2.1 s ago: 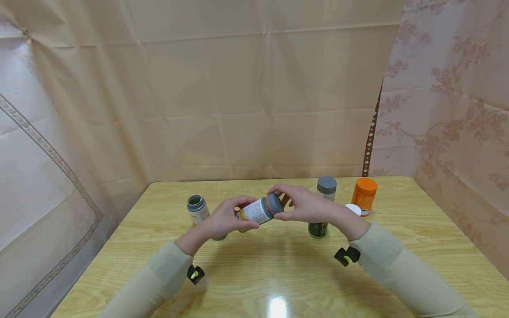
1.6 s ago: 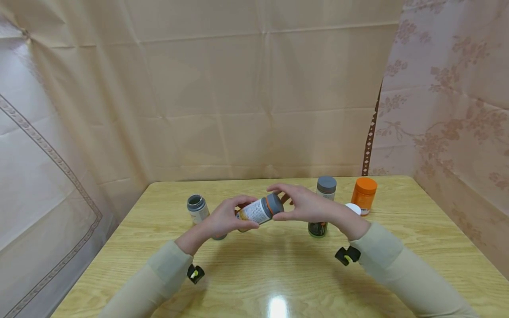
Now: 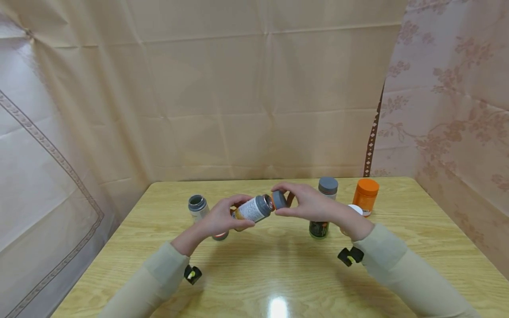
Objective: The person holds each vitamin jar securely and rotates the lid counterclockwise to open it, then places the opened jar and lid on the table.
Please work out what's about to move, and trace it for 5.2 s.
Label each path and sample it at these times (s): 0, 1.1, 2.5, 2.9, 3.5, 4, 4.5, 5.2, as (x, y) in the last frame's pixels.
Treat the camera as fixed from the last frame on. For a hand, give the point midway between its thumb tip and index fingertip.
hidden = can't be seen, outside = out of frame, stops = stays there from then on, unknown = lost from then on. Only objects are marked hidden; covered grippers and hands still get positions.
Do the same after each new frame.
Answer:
gray vitamin jar with white and orange label: (253, 209) (240, 200) stops
gray lid with orange rim: (278, 201) (268, 208) (248, 224) (245, 228) (243, 231) stops
left hand: (256, 212) (243, 201) (242, 197) (240, 199) (240, 201) (240, 201) (239, 200) (233, 193)
right hand: (274, 203) (265, 209) (248, 224) (245, 229) (244, 232) (245, 234) (248, 231) (266, 228)

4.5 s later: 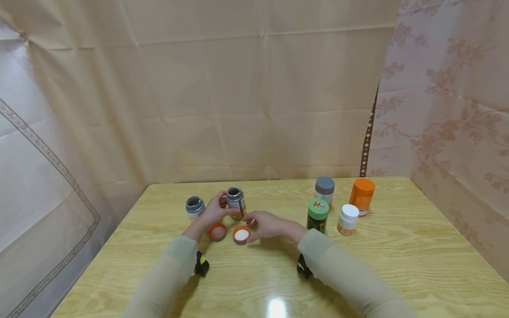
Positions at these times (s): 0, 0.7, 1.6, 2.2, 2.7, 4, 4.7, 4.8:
left hand: (237, 201) (231, 195) (233, 200) (238, 213) (240, 223) (233, 234) stops
right hand: (246, 232) (264, 228) (299, 210) (322, 206) (323, 210) (314, 219) (310, 219) (310, 216)

